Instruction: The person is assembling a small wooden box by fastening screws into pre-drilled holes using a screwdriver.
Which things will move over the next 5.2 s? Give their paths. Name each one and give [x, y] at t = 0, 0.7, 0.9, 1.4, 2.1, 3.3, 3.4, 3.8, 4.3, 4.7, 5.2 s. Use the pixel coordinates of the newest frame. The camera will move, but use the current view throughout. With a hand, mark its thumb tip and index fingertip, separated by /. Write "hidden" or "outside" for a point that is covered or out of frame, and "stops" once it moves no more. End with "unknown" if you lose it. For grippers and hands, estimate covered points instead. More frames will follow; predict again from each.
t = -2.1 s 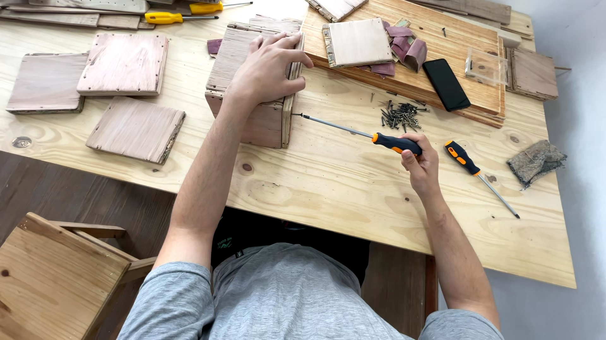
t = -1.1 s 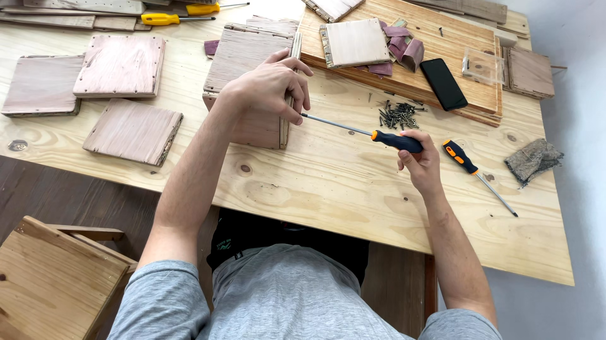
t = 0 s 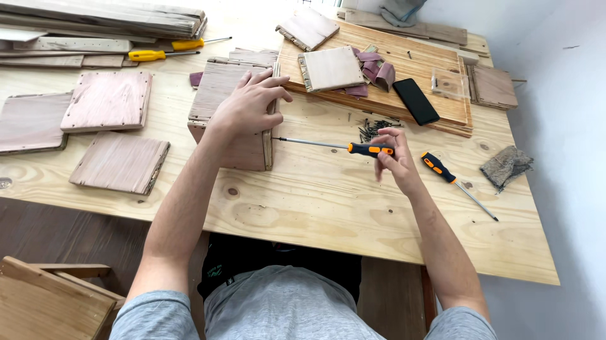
right hand: [384, 148]/[384, 134] [387, 148]/[387, 129] [387, 149]/[387, 129] [383, 150]/[385, 131] [383, 152]/[379, 145] [382, 153]/[375, 149] [385, 162]/[385, 147] [383, 161]/[387, 145] [384, 157]/[383, 144] [382, 157]/[384, 141] [383, 158]/[380, 147]

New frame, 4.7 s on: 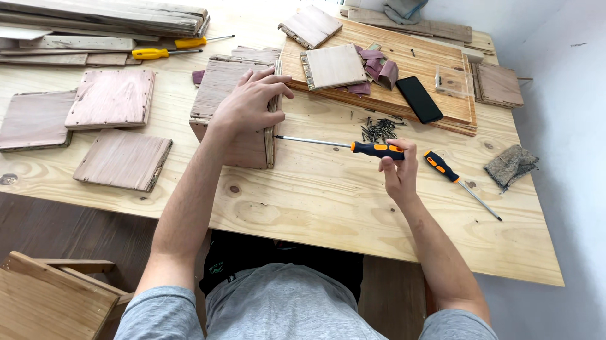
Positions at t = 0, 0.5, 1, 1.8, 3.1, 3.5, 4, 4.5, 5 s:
right hand: [384, 154]/[388, 138] [386, 156]/[383, 145] [385, 153]/[381, 144] [381, 162]/[380, 147] [380, 152]/[372, 147] [380, 151]/[370, 149] [384, 152]/[375, 147] [386, 156]/[379, 145] [388, 163]/[384, 145]

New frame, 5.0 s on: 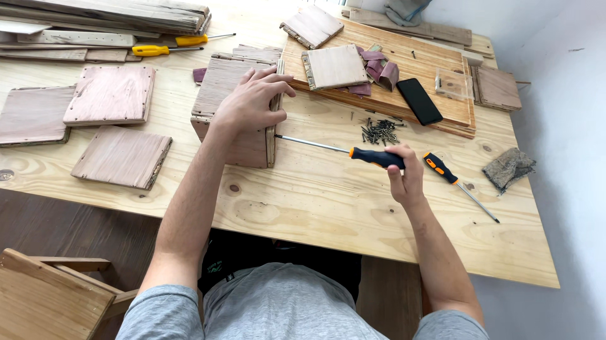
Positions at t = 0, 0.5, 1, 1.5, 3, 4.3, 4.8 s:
right hand: [390, 163]/[386, 145] [386, 164]/[387, 148] [388, 157]/[385, 147] [386, 153]/[380, 149] [380, 152]/[373, 149] [385, 149]/[372, 150] [388, 158]/[380, 150]

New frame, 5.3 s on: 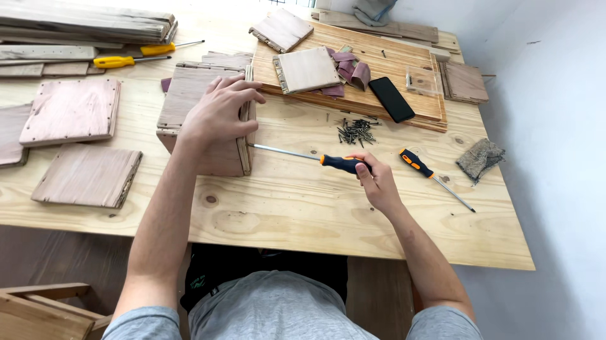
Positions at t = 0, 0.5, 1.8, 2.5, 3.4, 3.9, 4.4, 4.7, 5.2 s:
small plywood box: [206, 118] [211, 115] [210, 103] [209, 106] [209, 121] stops
black and orange screwdriver: [323, 160] [330, 181] [329, 182] [329, 182] [329, 182] [329, 182] [329, 182] [329, 181] [345, 125]
small dark screw: hidden hidden hidden [339, 114] [254, 124] [258, 108] stops
left hand: [252, 128]/[260, 106] [255, 126]/[261, 104] [238, 99]/[257, 92] [232, 97]/[253, 90] [233, 112]/[252, 91] [233, 109]/[253, 91] [239, 109]/[244, 102] [240, 109]/[233, 103] [234, 109]/[231, 105]
right hand: [359, 164]/[349, 157] [350, 189]/[354, 181] [349, 120]/[346, 120] [345, 116]/[343, 113] [262, 125]/[259, 124] [265, 112]/[263, 112] [272, 129]/[273, 115] [343, 203]/[348, 180] [378, 129]/[370, 121]

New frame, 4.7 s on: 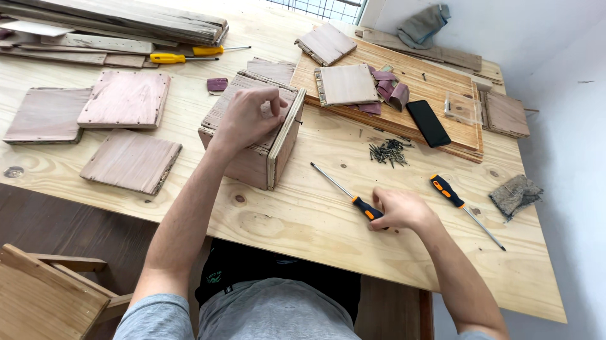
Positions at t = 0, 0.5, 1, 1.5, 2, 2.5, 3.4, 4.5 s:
black and orange screwdriver: [355, 199] [380, 146] [370, 149] [368, 150] [362, 148] [366, 151] [364, 153] [364, 148]
left hand: [283, 120]/[277, 113] [277, 119]/[275, 115] [276, 118]/[274, 114] [278, 115]/[272, 112] [267, 114]/[270, 111] stops
right hand: [368, 224]/[375, 201] [415, 156]/[408, 146] [405, 158]/[395, 149] [400, 159]/[393, 149] [395, 159]/[386, 153] [402, 160]/[391, 154] [399, 165]/[390, 154] [396, 160]/[402, 146]

